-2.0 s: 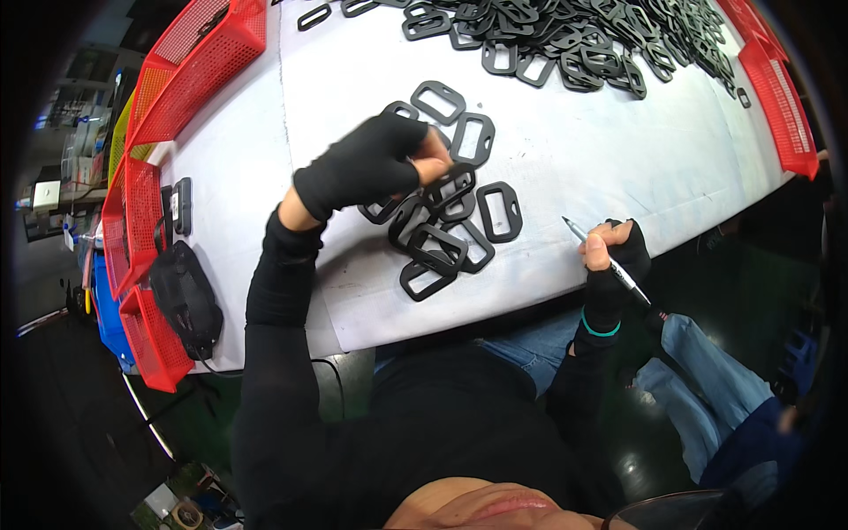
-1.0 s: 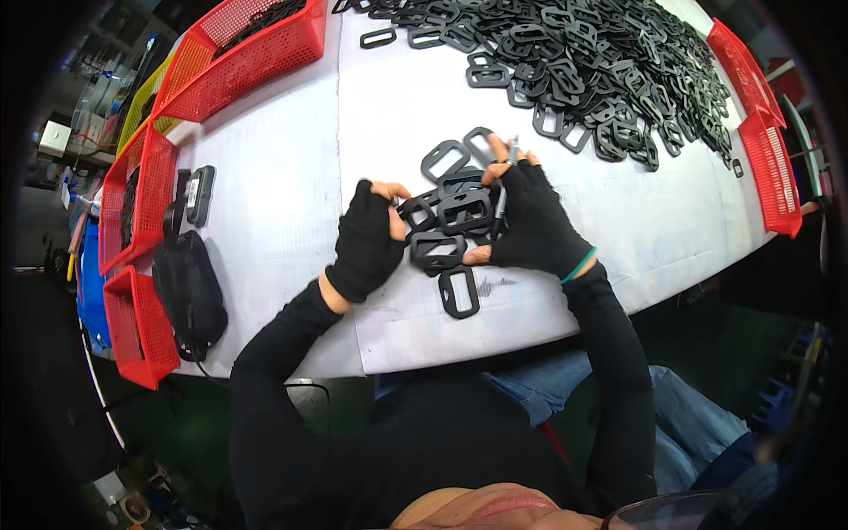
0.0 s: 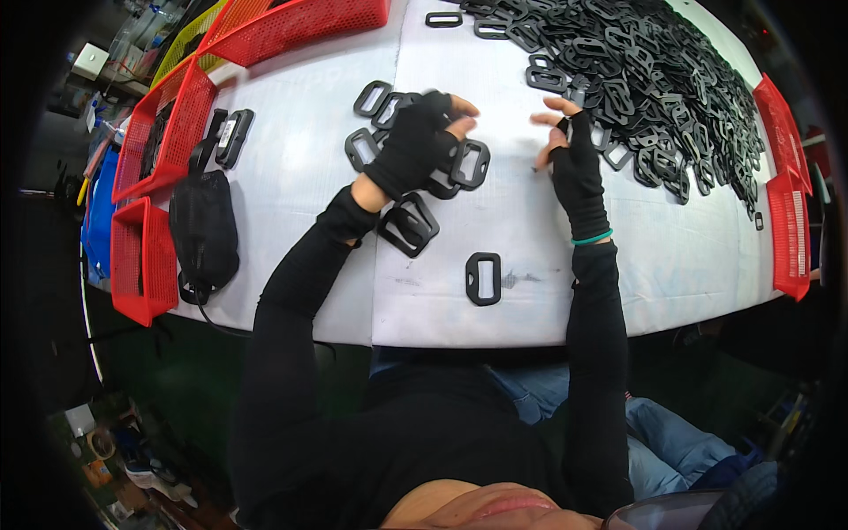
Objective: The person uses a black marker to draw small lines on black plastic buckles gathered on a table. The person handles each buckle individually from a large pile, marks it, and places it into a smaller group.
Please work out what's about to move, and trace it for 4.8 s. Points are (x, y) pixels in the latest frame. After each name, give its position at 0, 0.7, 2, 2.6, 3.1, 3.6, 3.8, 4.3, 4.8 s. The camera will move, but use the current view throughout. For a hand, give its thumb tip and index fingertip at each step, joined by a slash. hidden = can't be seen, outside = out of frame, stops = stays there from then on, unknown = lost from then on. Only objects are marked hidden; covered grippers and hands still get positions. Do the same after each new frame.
black marker with silver barrel: (568, 132) (508, 152) (552, 135) stops
black marker cap: hidden (488, 140) (536, 109) stops
bunch of black plastic buckles: (411, 139) (411, 139) (390, 133) (385, 108) outside hidden hidden hidden hidden
black plastic buckle: hidden hidden hidden hidden (367, 73) (367, 73) (367, 73) (359, 108) hidden
black plastic buckle: hidden hidden hidden hidden (360, 112) (360, 112) (360, 112) (357, 110) outside
black plastic buckle: hidden hidden hidden hidden (426, 106) (426, 106) (426, 106) (425, 141) hidden
left hand: (468, 122)/(471, 111) (493, 153)/(515, 125) (368, 163)/(402, 79) (373, 140)/(378, 110) (337, 8)/(343, 18) outside (359, 90)/(381, 46) (353, 135)/(359, 105) outside
right hand: (552, 144)/(550, 107) (522, 157)/(520, 147) (413, 171)/(418, 94) (413, 118)/(411, 86) outside outside (416, 66)/(402, 33) (435, 166)/(422, 133) outside

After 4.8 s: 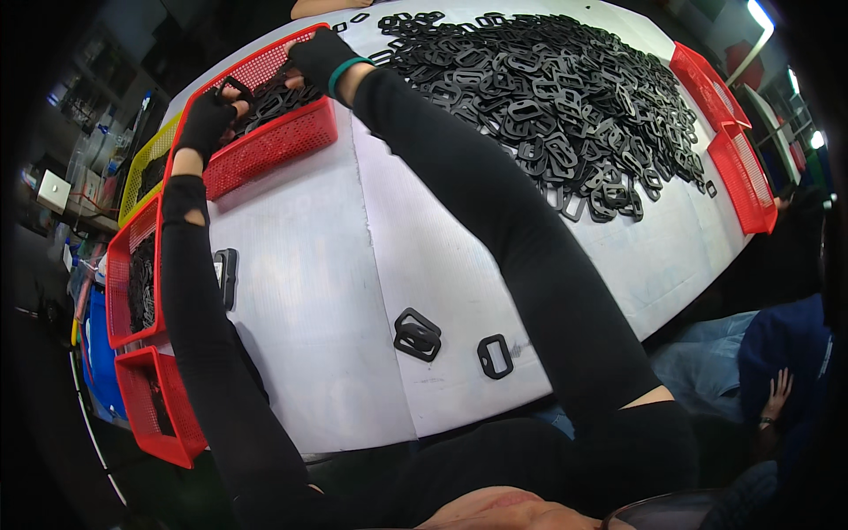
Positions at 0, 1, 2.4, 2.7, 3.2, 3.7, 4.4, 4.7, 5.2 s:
black marker with silver barrel: (506, 213) (506, 213) hidden (500, 208) (578, 244) (570, 299) (669, 324) (646, 311) (659, 291)
black marker cap: (486, 194) (486, 194) hidden (485, 198) (567, 227) hidden hidden hidden hidden
small stack of black buckles: (417, 334) (415, 310) hidden hidden hidden hidden hidden hidden hidden
black plastic buckle: (494, 356) (474, 331) hidden hidden hidden hidden hidden hidden hidden
handful of black plastic buckles: hidden hidden (408, 183) (441, 198) (513, 247) (516, 240) stops
left hand: (247, 109)/(243, 100) (415, 324)/(418, 312) (372, 182)/(356, 137) (444, 239)/(418, 158) (517, 257)/(510, 224) (547, 292)/(533, 285) (495, 253)/(473, 260) (437, 190)/(421, 193) (423, 208)/(416, 194)
right hand: (290, 77)/(293, 60) (471, 331)/(471, 319) (407, 184)/(403, 155) (501, 210)/(508, 189) (581, 256)/(575, 255) (583, 298)/(577, 302) (655, 332)/(647, 332) (646, 316)/(638, 309) (662, 312)/(648, 258)

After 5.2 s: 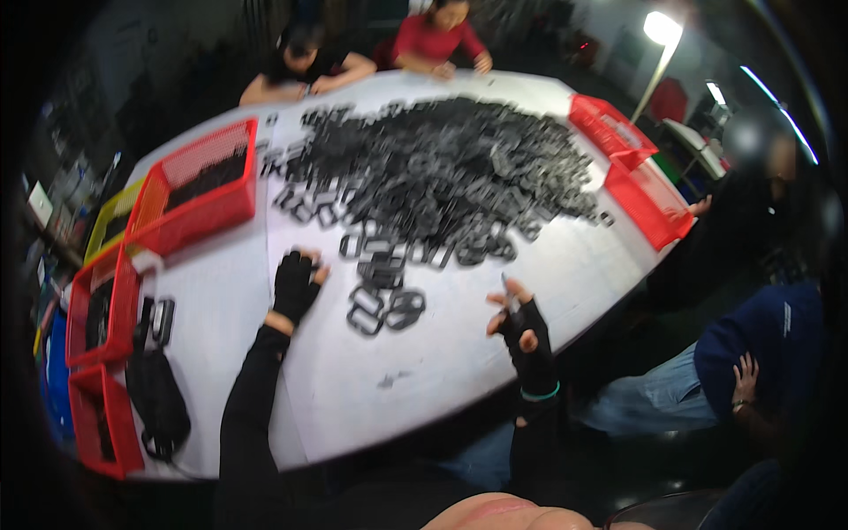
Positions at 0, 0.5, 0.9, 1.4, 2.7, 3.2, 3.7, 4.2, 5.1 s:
black marker with silver barrel: (513, 307) (498, 321) (504, 319) (467, 372) (456, 379) (458, 385) (460, 382) (470, 373) (471, 371)
black plastic buckle: hidden (402, 302) (411, 278) (412, 341) (415, 350) (423, 364) (422, 362) (394, 351) (402, 347)
left hand: (321, 268)/(314, 256) (383, 307)/(383, 296) (409, 288)/(409, 279) (405, 344)/(403, 338) (408, 367)/(404, 358) (403, 385)/(413, 368) (405, 383)/(413, 366) (380, 373)/(368, 372) (395, 350)/(391, 342)
right hand: (523, 327)/(510, 284) (519, 311)/(492, 311) (522, 310)/(503, 314) (450, 361)/(458, 362) (436, 367)/(446, 371) (435, 370)/(443, 374) (436, 369)/(445, 372) (459, 359)/(469, 367) (456, 361)/(466, 364)

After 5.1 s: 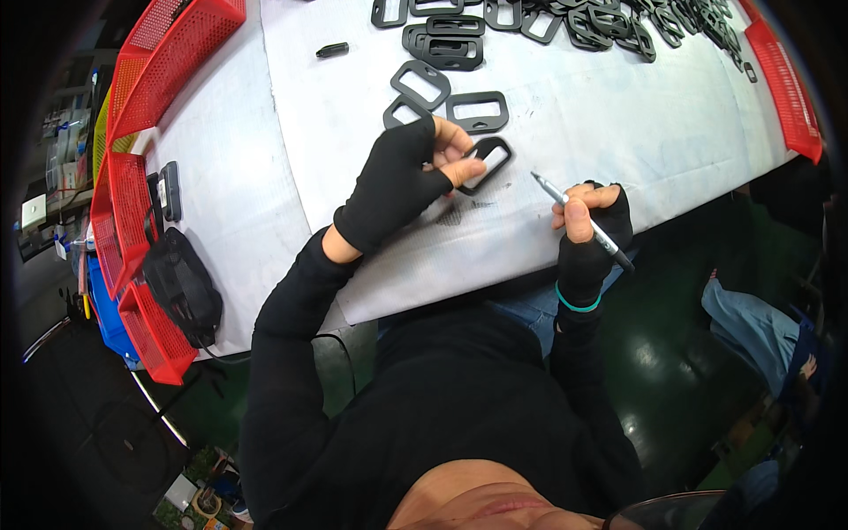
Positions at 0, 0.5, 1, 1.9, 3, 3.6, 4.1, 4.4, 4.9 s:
black marker with silver barrel: (583, 221) (569, 227) (537, 219) (537, 230) (576, 228) (575, 211) (568, 209) (567, 209) (565, 223)
black plastic buckle: (482, 164) (487, 157) (463, 164) (490, 191) (467, 193) stops
black plastic buckle: (477, 111) (477, 111) (477, 111) (477, 111) (488, 112) (508, 140) (513, 148) (512, 147) (528, 177)
left hand: (471, 168)/(466, 154) (475, 166)/(468, 150) (461, 183)/(439, 181) (459, 214)/(466, 200) (488, 139)/(489, 116) (495, 145)/(485, 139) (500, 159)/(495, 149) (499, 159)/(494, 149) (496, 201)/(507, 183)
right hand: (565, 201)/(576, 205) (545, 206)/(561, 209) (508, 197)/(518, 199) (508, 205)/(522, 208) (563, 210)/(572, 218) (555, 180)/(566, 189) (543, 180)/(553, 189) (543, 180)/(553, 188) (540, 190)/(553, 197)

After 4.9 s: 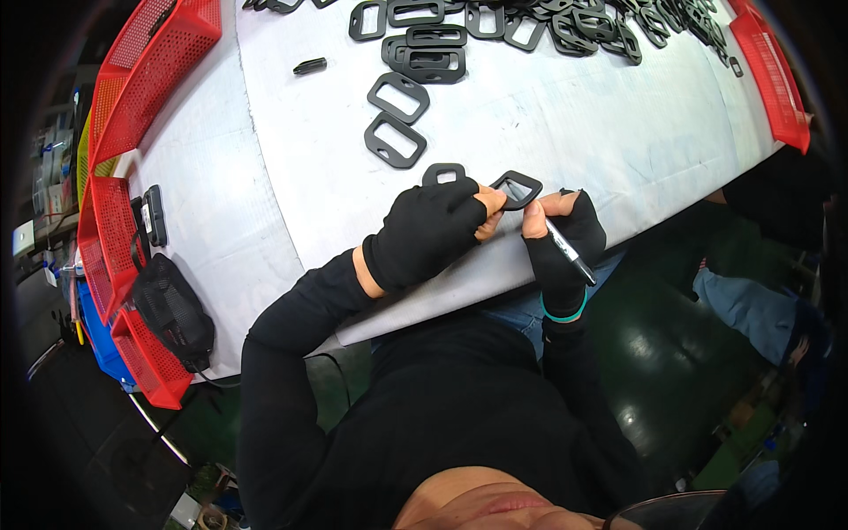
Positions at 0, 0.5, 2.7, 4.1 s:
black marker with silver barrel: (554, 235) (552, 232) (556, 232) (565, 249)
black plastic buckle: (514, 189) (515, 193) (500, 170) (523, 204)
left hand: (483, 215)/(494, 197) (483, 221)/(498, 200) (488, 191)/(475, 179) (486, 229)/(499, 215)
right hand: (527, 203)/(540, 209) (526, 203)/(540, 208) (532, 204)/(542, 210) (538, 221)/(554, 226)

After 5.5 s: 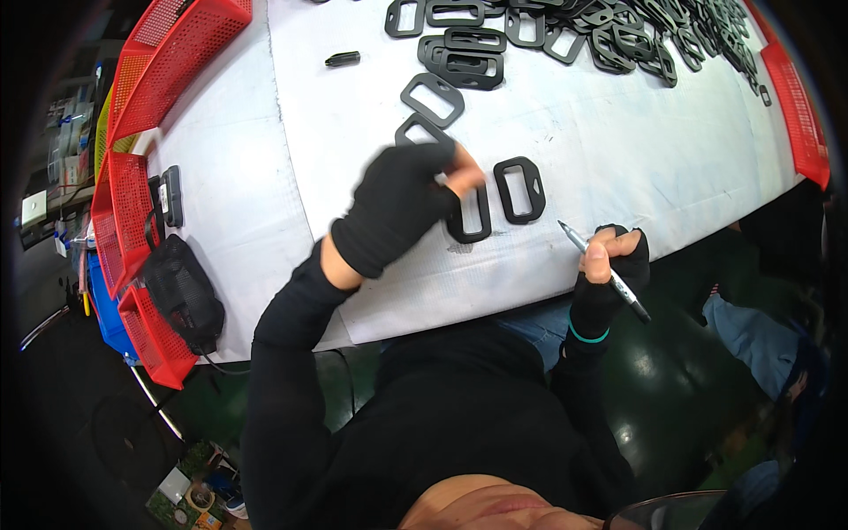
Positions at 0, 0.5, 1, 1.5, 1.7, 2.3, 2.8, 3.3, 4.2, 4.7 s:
black marker with silver barrel: (603, 270) (602, 263) (607, 258) (609, 217) (606, 213) (606, 214) (598, 228) (599, 225) (625, 223) (602, 223)
black plastic buckle: (421, 134) (428, 128) (426, 100) (552, 140) (552, 140) (553, 143) (571, 176) (572, 174) (540, 125) (546, 153)
left hand: (473, 178)/(466, 170) (456, 151)/(404, 128) (398, 108)/(402, 96) (539, 159)/(533, 147) (539, 162)/(531, 151) (538, 169)/(532, 156) (533, 189)/(550, 173) (536, 190)/(547, 173) (530, 119)/(542, 102) (539, 166)/(520, 155)
right hand: (591, 244)/(604, 254) (590, 236)/(600, 246) (596, 230)/(604, 238) (591, 185)/(600, 196) (588, 179)/(596, 192) (586, 180)/(595, 193) (578, 193)/(591, 201) (578, 191)/(591, 199) (614, 193)/(621, 204) (586, 192)/(595, 204)

